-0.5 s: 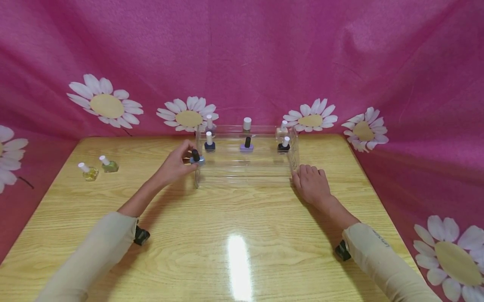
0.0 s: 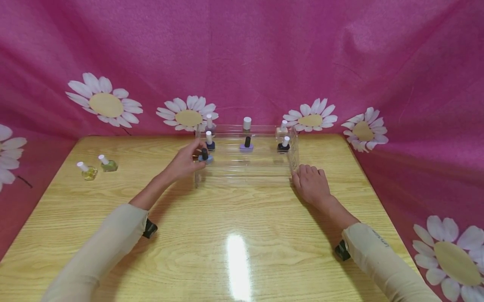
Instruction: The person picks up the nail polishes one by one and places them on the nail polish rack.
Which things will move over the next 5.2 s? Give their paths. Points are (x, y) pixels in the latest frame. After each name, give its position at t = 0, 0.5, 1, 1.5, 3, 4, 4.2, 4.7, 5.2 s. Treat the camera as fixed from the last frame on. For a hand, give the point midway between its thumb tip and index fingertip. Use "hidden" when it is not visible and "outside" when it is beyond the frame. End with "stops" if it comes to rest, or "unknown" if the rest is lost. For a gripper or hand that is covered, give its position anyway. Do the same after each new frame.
left hand: (211, 157) (216, 158) (217, 160) (218, 161) (140, 156) (91, 161) (93, 162) (95, 165) (97, 168)

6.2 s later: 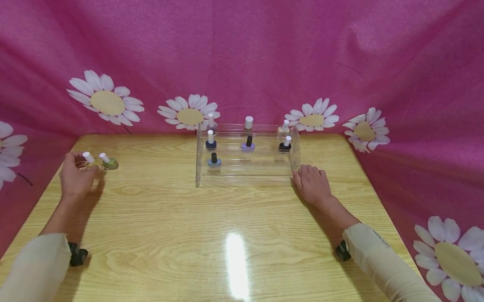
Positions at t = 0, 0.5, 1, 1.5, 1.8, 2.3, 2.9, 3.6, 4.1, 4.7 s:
yellow nail polish with white cap: (92, 161) (111, 154) (141, 153) (167, 153) (185, 152) (211, 154) (234, 157) (245, 156) (249, 157) (249, 160)
left hand: (102, 161) (121, 154) (148, 153) (173, 152) (190, 152) (215, 154) (237, 157) (249, 156) stops

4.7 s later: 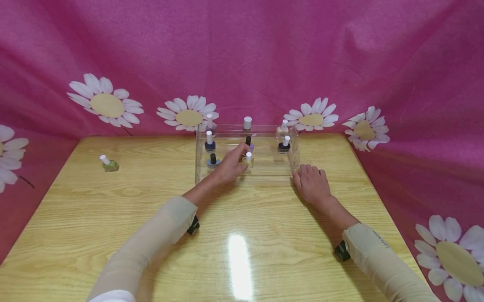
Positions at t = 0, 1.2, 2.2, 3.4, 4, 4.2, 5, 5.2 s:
left hand: (251, 158) (248, 155) (175, 148) (109, 156) (115, 159) (117, 159) (120, 161) (122, 161)

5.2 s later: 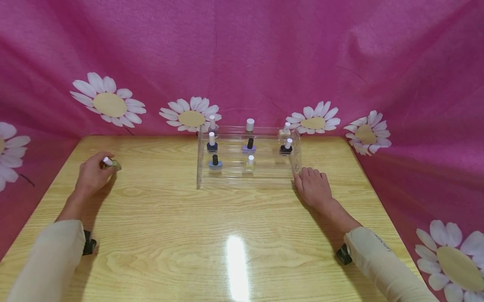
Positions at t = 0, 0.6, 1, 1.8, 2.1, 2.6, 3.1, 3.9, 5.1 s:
green nail polish with white cap: (113, 164) (130, 160) (145, 154) (174, 153) (185, 153) (206, 155) (226, 157) (255, 158) (284, 160)
left hand: (123, 161) (138, 158) (154, 153) (182, 153) (193, 153) (213, 155) (232, 157) (260, 158) (288, 160)

